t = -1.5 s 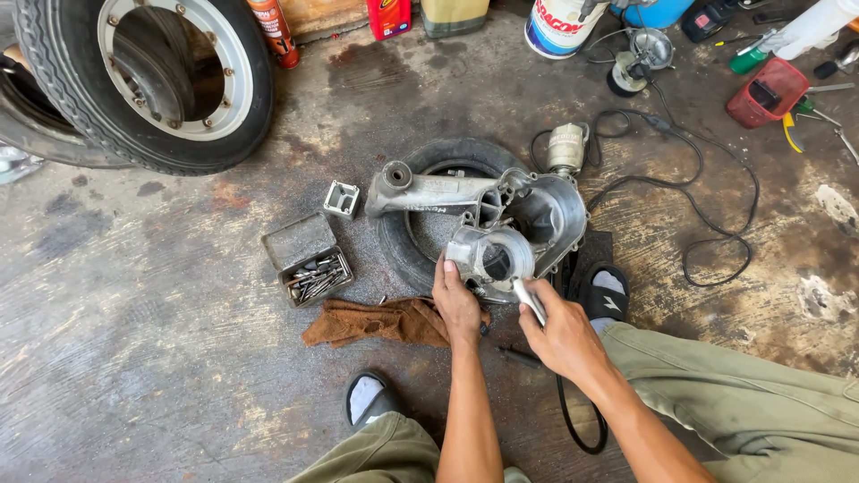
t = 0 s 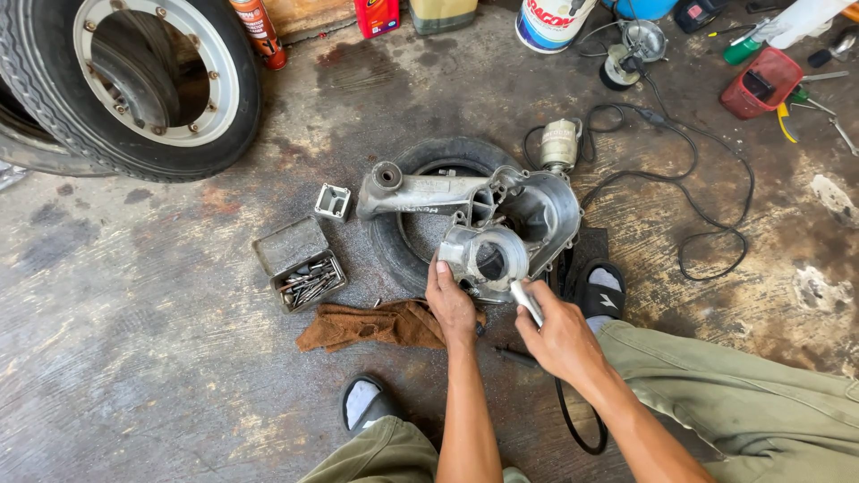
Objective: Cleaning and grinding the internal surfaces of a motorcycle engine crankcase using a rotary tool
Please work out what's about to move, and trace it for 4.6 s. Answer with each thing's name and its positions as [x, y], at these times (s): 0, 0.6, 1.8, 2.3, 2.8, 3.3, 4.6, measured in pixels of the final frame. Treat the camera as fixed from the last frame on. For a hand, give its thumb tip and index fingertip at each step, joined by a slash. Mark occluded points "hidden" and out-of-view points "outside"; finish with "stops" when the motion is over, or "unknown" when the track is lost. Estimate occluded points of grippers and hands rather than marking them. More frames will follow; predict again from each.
right hand: [521, 314]/[517, 297] [522, 311]/[520, 292] [515, 317]/[515, 299] [520, 313]/[520, 294] [515, 316]/[513, 296] [514, 312]/[513, 291] [521, 305]/[522, 280]

